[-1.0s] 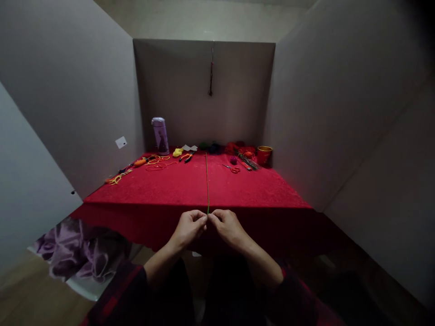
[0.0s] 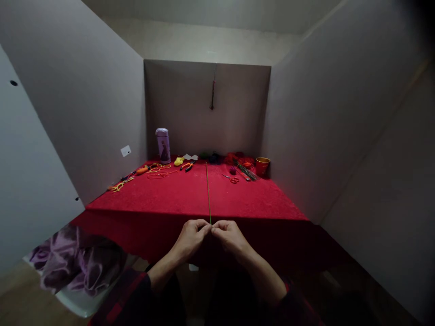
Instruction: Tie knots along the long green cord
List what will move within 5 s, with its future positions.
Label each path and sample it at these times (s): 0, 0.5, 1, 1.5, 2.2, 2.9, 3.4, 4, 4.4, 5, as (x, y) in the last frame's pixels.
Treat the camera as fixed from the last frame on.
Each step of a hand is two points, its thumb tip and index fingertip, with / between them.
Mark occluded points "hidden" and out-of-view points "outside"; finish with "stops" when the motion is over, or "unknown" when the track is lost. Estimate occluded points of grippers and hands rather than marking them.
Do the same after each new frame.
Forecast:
left hand: (211, 226)/(213, 234) (215, 223)/(213, 232) (210, 224)/(206, 233) (198, 232)/(202, 237) (208, 227)/(210, 234) (211, 224)/(207, 232) (199, 236)/(203, 239) (211, 227)/(213, 235) (210, 230)/(211, 235) (212, 227)/(207, 233)
right hand: (212, 229)/(213, 235) (215, 253)/(214, 264) (211, 223)/(208, 235) (203, 225)/(205, 234) (210, 230)/(211, 235) (219, 229)/(212, 230) (204, 227)/(208, 236) (210, 232)/(210, 236) (214, 234)/(213, 241) (220, 228)/(214, 230)

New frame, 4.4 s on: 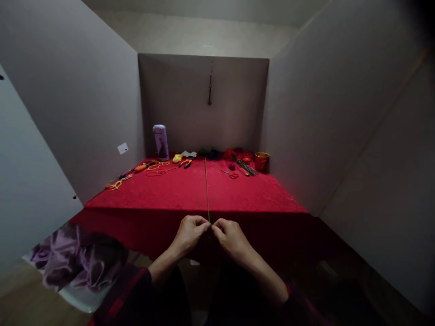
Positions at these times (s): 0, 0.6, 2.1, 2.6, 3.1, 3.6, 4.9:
left hand: (210, 225)/(210, 229) (212, 221)/(207, 227) (204, 224)/(210, 223) (209, 225)/(208, 231) (210, 223)/(206, 230) (200, 229)/(204, 234) (210, 224)/(209, 232)
right hand: (214, 228)/(213, 235) (220, 222)/(214, 224) (206, 229)/(209, 234) (212, 238)/(210, 247) (218, 223)/(212, 225) (204, 225)/(211, 236) unknown

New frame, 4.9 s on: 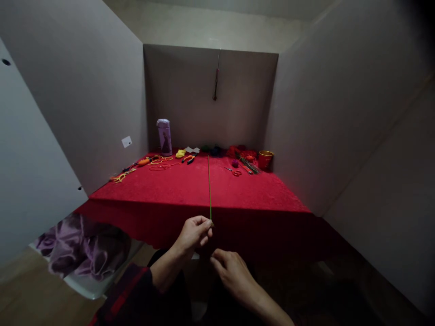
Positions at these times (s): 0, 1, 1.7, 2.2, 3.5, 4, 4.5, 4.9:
left hand: (213, 220)/(212, 227) (206, 242)/(209, 245) (213, 223)/(212, 230) (214, 222)/(209, 231) (206, 224)/(211, 221) (210, 224)/(210, 231) (212, 223)/(208, 230) (208, 225)/(206, 232)

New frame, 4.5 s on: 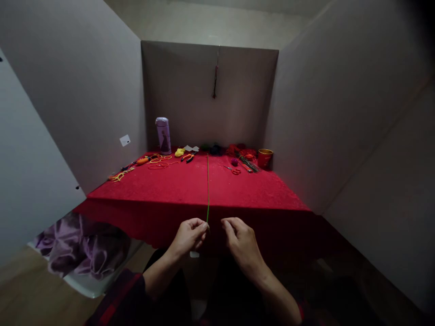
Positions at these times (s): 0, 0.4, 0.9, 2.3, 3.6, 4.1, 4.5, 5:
left hand: (211, 222)/(207, 229) (207, 224)/(205, 231) (201, 242)/(204, 247) (212, 221)/(207, 231) (209, 226)/(213, 230) (213, 224)/(211, 231) (214, 224)/(210, 231) (203, 232)/(207, 235)
right hand: (224, 222)/(219, 228) (210, 219)/(211, 232) (204, 225)/(205, 232) (219, 223)/(212, 225) (210, 229)/(213, 236) (215, 255)/(212, 267) (219, 222)/(211, 226) (206, 225)/(211, 235)

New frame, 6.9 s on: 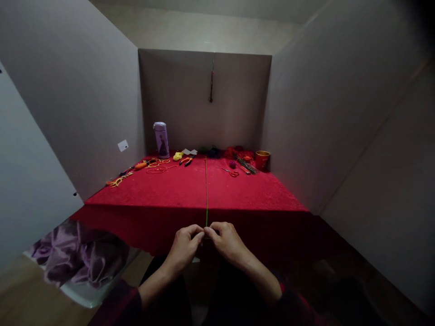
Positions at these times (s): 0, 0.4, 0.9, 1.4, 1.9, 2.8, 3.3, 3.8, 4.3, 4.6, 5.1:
left hand: (206, 231)/(206, 239) (204, 248)/(207, 253) (209, 231)/(210, 239) (211, 228)/(208, 238) (209, 230)/(206, 240) (207, 233)/(210, 240) (211, 232)/(209, 241) (207, 235)/(204, 244) (203, 249)/(207, 253) (209, 234)/(212, 240) (213, 234)/(210, 242)
right hand: (206, 227)/(209, 240) (204, 233)/(206, 240) (212, 235)/(212, 243) (223, 254)/(220, 266) (208, 227)/(209, 241) (210, 237)/(211, 243) unknown

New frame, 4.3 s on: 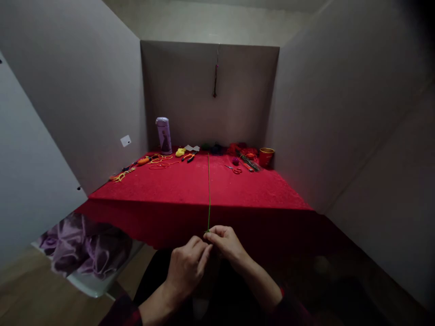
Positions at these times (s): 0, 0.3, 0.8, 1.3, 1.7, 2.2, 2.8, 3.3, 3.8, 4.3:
left hand: (205, 245)/(209, 249) (211, 230)/(214, 236) (215, 230)/(212, 239) (212, 231)/(209, 241) (205, 248)/(207, 252) (212, 231)/(213, 241) (216, 230)/(212, 242) (212, 234)/(209, 243) (203, 249)/(206, 252) (211, 233)/(216, 239)
right hand: (205, 234)/(207, 240) (210, 235)/(211, 242) (215, 259)/(210, 272) (209, 228)/(206, 241) (207, 231)/(207, 242) (213, 237)/(212, 245) (222, 259)/(218, 271) (213, 229)/(211, 245) (206, 232)/(207, 243) (212, 238)/(215, 244)

